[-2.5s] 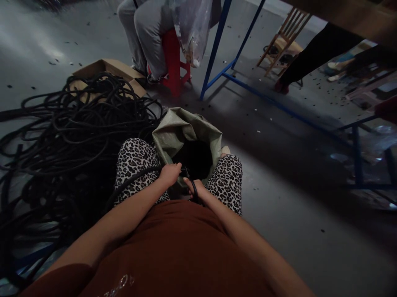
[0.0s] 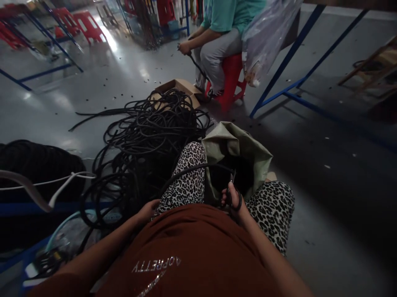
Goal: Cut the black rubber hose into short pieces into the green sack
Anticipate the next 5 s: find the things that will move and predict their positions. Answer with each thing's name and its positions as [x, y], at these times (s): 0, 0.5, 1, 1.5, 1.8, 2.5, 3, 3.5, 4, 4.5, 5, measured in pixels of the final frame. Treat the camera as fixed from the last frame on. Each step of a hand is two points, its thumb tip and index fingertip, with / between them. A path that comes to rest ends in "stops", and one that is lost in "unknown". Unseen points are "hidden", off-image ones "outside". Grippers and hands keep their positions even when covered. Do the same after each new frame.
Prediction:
black-handled scissors: [234, 188] [237, 188] [236, 186] [241, 184] [240, 185] [237, 186] [233, 186] [228, 188] stops
long black rubber hose: [186, 171] [187, 164] [175, 130] [185, 98] [203, 111] [195, 133] [189, 145] [191, 145] stops
left hand: [167, 212]/[167, 204] [159, 201]/[162, 199] [143, 129]/[144, 124] [163, 88]/[165, 78] [176, 134]/[175, 128] [214, 157]/[220, 152] [207, 164]/[211, 162] [221, 175]/[221, 171] stops
right hand: [230, 182]/[223, 192] [234, 182]/[225, 191] [234, 182]/[226, 189] [236, 181]/[228, 188] [235, 181]/[230, 190] [232, 181]/[230, 191] [227, 183]/[228, 193] [222, 186]/[226, 196] [224, 183]/[222, 192] stops

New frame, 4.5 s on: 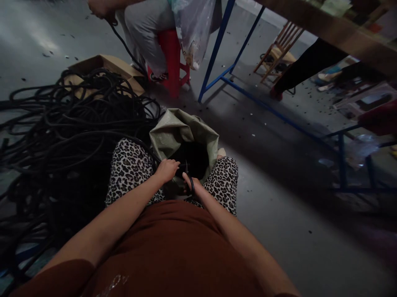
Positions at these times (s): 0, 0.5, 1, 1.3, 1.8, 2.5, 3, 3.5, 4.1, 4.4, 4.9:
long black rubber hose: [138, 141] [138, 141] [138, 141] [138, 141] [137, 139] [137, 138] [138, 137] [136, 135] stops

